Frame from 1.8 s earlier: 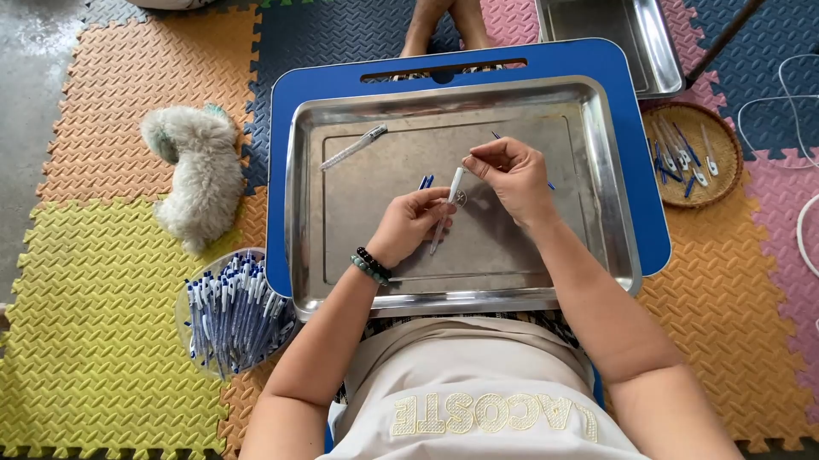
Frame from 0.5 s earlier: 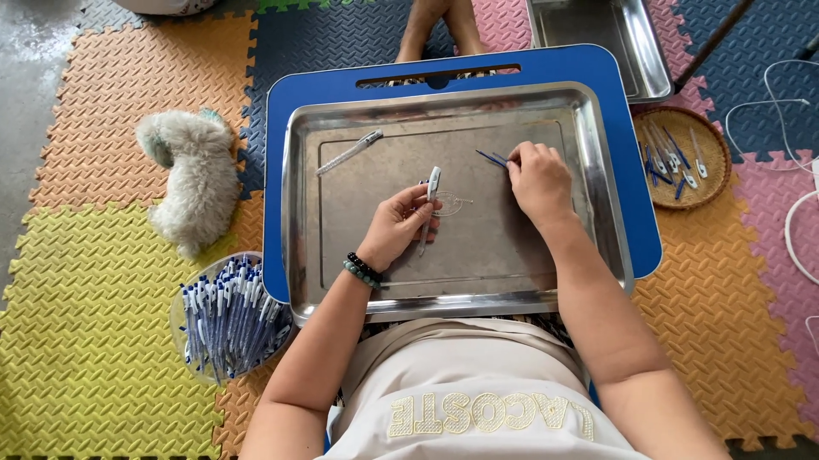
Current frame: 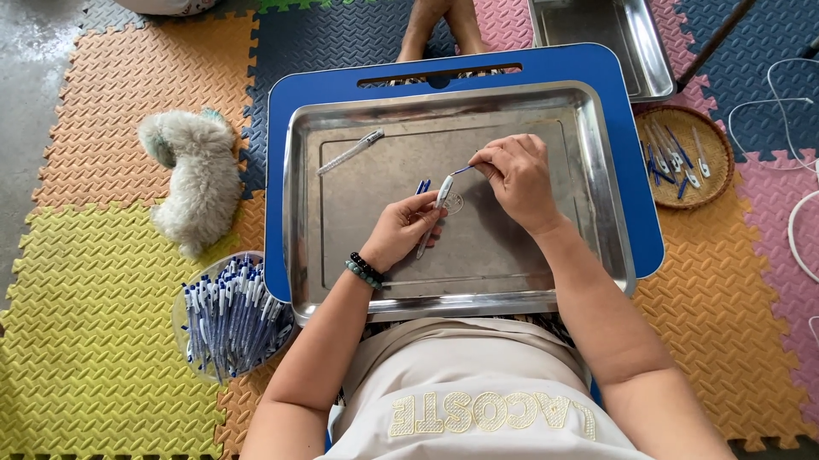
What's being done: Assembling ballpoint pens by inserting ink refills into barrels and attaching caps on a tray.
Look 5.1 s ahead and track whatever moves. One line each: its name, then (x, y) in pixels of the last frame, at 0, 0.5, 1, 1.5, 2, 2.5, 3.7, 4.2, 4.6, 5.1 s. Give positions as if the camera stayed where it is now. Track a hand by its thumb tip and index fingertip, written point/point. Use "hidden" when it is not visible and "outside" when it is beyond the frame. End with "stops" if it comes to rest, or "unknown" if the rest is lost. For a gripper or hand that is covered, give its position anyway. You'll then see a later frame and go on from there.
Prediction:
clear pen barrel with white clip: (435, 215) (442, 211) (403, 186) (423, 205) (439, 219) stops
short blue pen plunger: (420, 188) (420, 188) (421, 189) (449, 166) (463, 164) (462, 174) (457, 183) stops
left hand: (440, 212)/(444, 193) (439, 218)/(444, 199) (401, 181)/(401, 163) (426, 202)/(425, 179) (442, 218)/(444, 193) (445, 225)/(448, 200) stops
right hand: (473, 162)/(474, 163) (464, 173)/(464, 171) (431, 197)/(423, 196) (455, 177)/(455, 168) (464, 165)/(471, 140) (465, 159)/(466, 154) (459, 175)/(457, 177) (455, 180)/(456, 183) (457, 180)/(463, 187) (459, 180)/(457, 179)

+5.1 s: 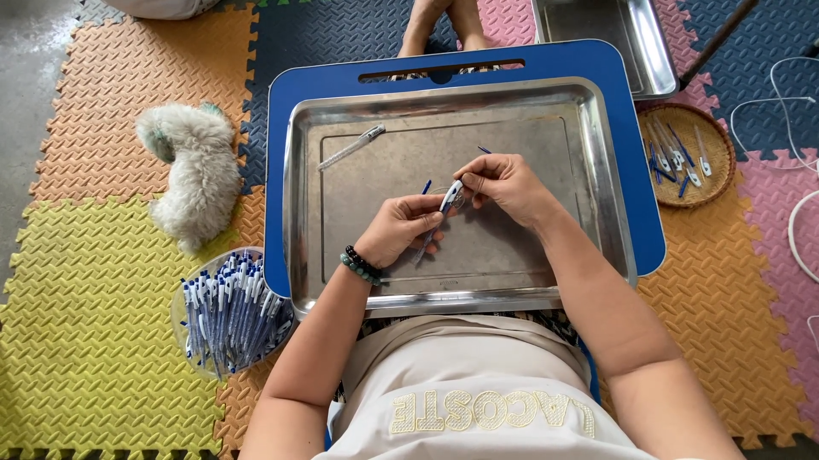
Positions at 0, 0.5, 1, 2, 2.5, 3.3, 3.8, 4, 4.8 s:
clear pen barrel with white clip: (439, 218) (211, 197) hidden hidden hidden hidden hidden hidden hidden
clear pen barrel with white clip: (352, 147) (352, 147) (352, 147) (382, 148) (441, 197) (425, 186) (428, 188) (429, 190) (402, 176)
thin blue ink refill: (486, 151) (486, 151) (486, 151) hidden hidden (492, 164) (459, 159) (460, 161) hidden
left hand: (444, 218)/(449, 198) (229, 207)/(215, 190) (218, 319)/(206, 307) (383, 169)/(386, 153) (447, 219)/(449, 198) (430, 201)/(430, 184) (432, 208)/(433, 188) (432, 209)/(434, 189) (406, 193)/(409, 173)
right hand: (460, 177)/(459, 177) (457, 179)/(456, 173) (450, 246)/(442, 241) (460, 170)/(455, 158) (458, 158)/(467, 151) (512, 170)/(514, 165) (492, 151)/(494, 152) (492, 153)/(492, 154) (452, 165)/(448, 143)

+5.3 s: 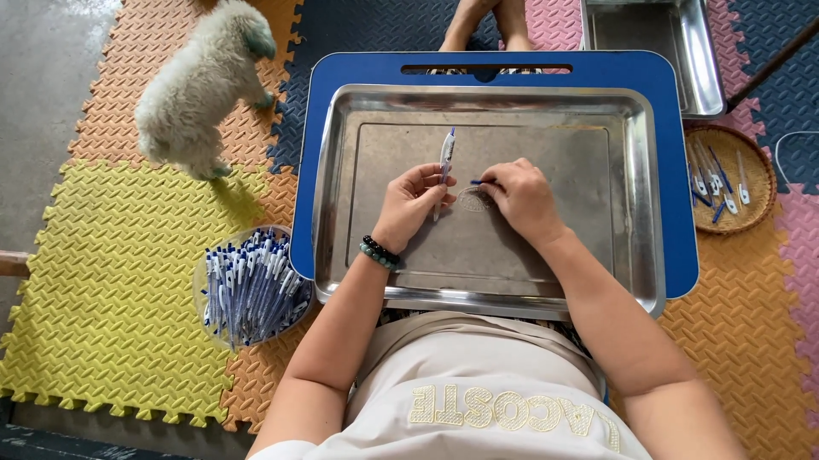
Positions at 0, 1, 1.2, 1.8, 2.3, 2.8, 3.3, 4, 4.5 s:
clear pen barrel with white clip: (444, 172) (468, 204) (470, 205) (467, 202) (469, 204) (472, 206) (472, 194) (468, 194) (465, 184)
short blue pen plunger: (479, 183) (499, 167) (505, 171) (499, 184) (515, 165) (513, 164) (507, 166) (501, 169) (498, 158)
left hand: (445, 187)/(446, 167) (468, 215)/(475, 197) (469, 217)/(476, 200) (467, 213)/(473, 195) (469, 218)/(476, 197) (469, 223)/(477, 202) (467, 207)/(471, 194) (466, 200)/(470, 189) (464, 193)/(466, 180)
right hand: (478, 187)/(481, 179) (495, 162)/(492, 158) (504, 157)/(502, 159) (494, 167)/(491, 164) (519, 151)/(523, 146) (522, 151)/(524, 143) (514, 155)/(516, 151) (501, 166)/(501, 166) (503, 160)/(503, 155)

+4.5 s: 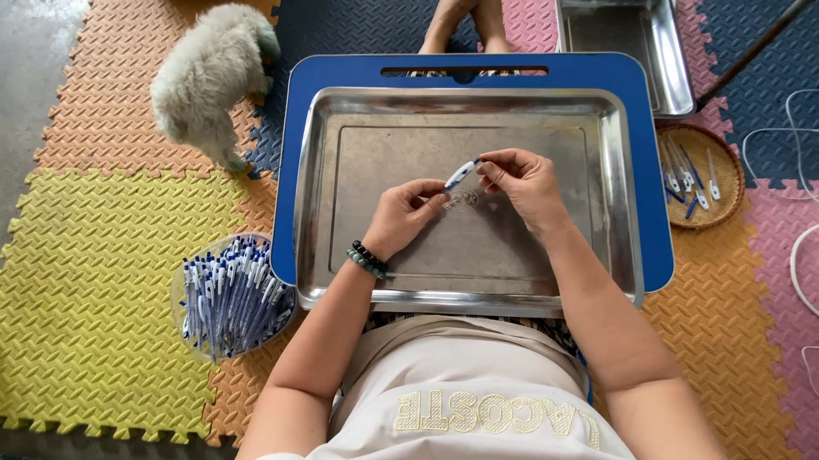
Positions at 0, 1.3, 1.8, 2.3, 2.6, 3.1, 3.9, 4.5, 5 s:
large shallow steel tray: (465, 199) (465, 199) (465, 199) (468, 195) (472, 182) (478, 152) (494, 68) (485, 79) (524, 86)
left hand: (445, 196)/(447, 184) (215, 287)/(209, 273) (235, 231)/(227, 217) (304, 196)/(290, 188) (306, 180)/(300, 177) (310, 154)/(307, 160) (321, 93)/(322, 94) (326, 85)/(325, 87) (325, 63)/(326, 56)
right hand: (481, 163)/(482, 158) (644, 193)/(647, 186) (629, 229)/(637, 221) (628, 227)/(636, 221) (614, 229)/(623, 237) (612, 223)/(624, 232) (647, 132)/(661, 130) (628, 133)/(620, 148) (682, 132)/(662, 151)

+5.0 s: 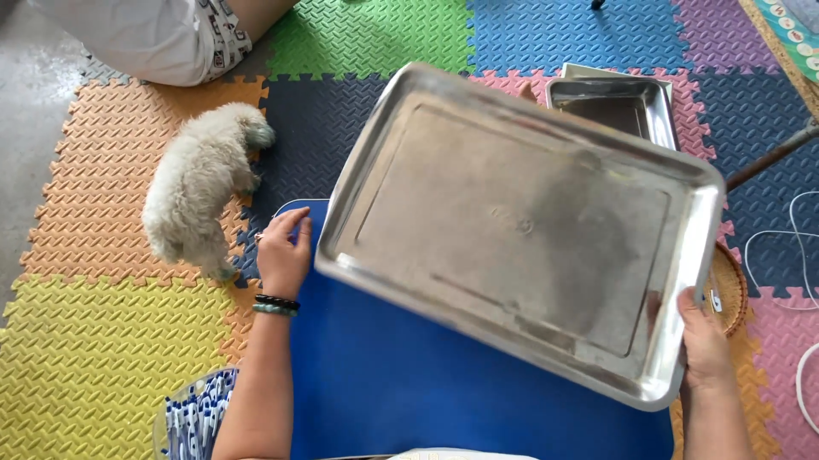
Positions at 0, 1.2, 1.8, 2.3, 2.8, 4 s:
large shallow steel tray: (516, 227) outside outside outside outside outside
left hand: (307, 220)/(308, 209) (323, 227)/(309, 209) stops
right hand: (683, 289)/(662, 294) outside/(797, 59) (796, 26)/(761, 45) (742, 35)/(739, 26) (767, 11)/outside outside

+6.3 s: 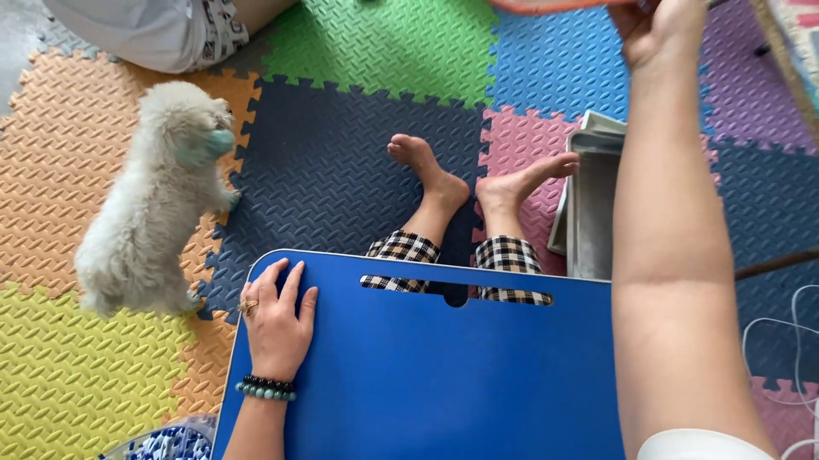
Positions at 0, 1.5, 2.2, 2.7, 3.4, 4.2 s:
red and white tray of pen parts: (557, 4) outside outside stops
left hand: (313, 290)/(299, 265) outside/(269, 453) (342, 456)/(345, 446) outside/(356, 457) outside outside
right hand: outside outside (417, 406)/(415, 397) outside/(437, 458) outside outside

